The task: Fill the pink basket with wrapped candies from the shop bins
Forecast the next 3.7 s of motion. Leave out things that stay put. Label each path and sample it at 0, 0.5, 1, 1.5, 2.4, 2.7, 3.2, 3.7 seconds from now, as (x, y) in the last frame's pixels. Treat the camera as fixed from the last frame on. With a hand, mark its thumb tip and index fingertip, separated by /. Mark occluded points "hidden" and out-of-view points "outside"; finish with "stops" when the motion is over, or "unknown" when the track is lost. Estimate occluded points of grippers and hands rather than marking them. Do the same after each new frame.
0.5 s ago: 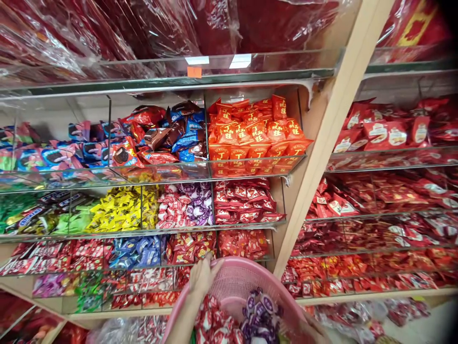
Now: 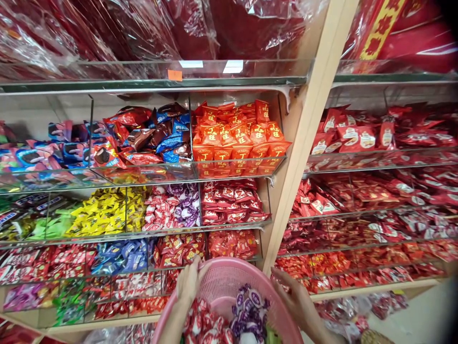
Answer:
pink plastic basket: (228, 315) (229, 320) (229, 328) stops
small red-orange candy packet: hidden hidden (229, 275) (220, 299) stops

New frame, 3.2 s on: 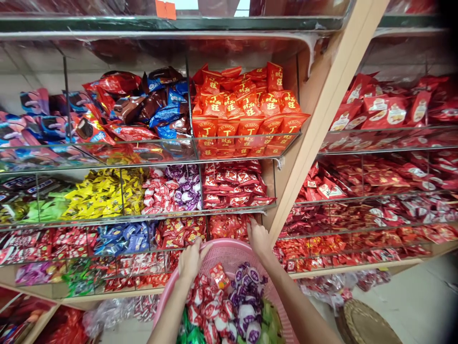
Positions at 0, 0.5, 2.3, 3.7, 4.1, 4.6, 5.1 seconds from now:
small red-orange candy packet: hidden (224, 259) (218, 273) (215, 274) hidden hidden hidden
small red-orange candy packet: hidden hidden hidden hidden (223, 268) (224, 274) (226, 279)
right hand: (249, 224)/(250, 221) (230, 250)/(226, 250) (226, 274)/(223, 258) (233, 225)/(238, 220) (230, 273)/(230, 264) unknown

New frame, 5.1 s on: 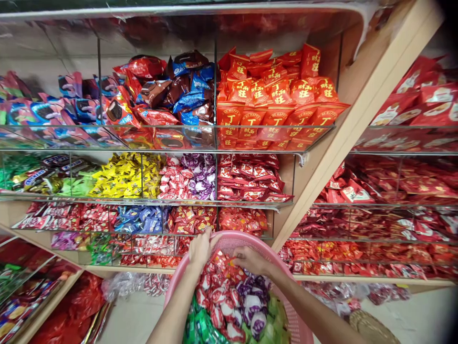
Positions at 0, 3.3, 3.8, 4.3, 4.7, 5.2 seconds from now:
right hand: (234, 260)/(236, 264) (219, 261)/(208, 261) unknown

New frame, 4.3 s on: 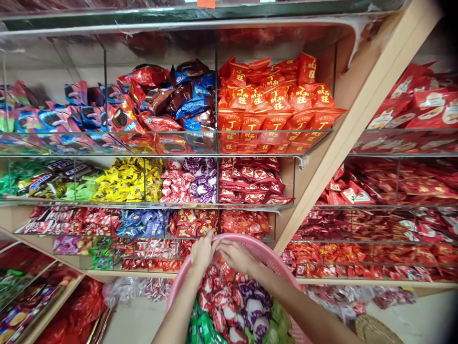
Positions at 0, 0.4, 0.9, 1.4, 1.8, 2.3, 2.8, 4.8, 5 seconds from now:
small red-orange candy packet: hidden hidden hidden (237, 255) (239, 263) (240, 267) stops

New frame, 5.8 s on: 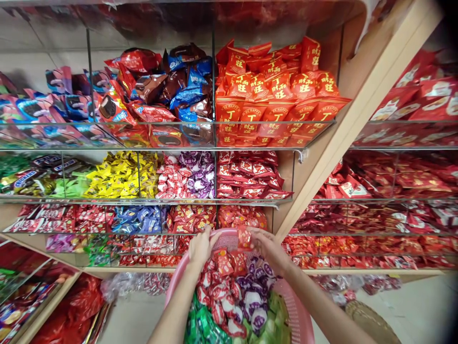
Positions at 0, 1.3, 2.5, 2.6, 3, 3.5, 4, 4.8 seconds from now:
right hand: (251, 232)/(247, 230) (263, 225)/(262, 228) (237, 255)/(241, 258) (240, 256)/(242, 250) (236, 248)/(236, 251) (223, 247)/(223, 242) (239, 219)/(238, 216) (241, 217)/(241, 221)

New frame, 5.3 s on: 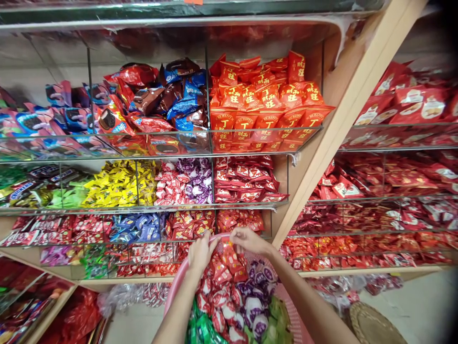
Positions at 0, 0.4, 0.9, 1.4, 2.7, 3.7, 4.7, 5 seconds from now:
small red-orange candy packet: (228, 248) (227, 256) (229, 261) (230, 260) hidden hidden hidden hidden
right hand: (231, 232)/(233, 237) (227, 245)/(229, 250) (246, 222)/(253, 216) (246, 224)/(253, 216) (235, 278)/(230, 252) (226, 259)/(229, 264) unknown

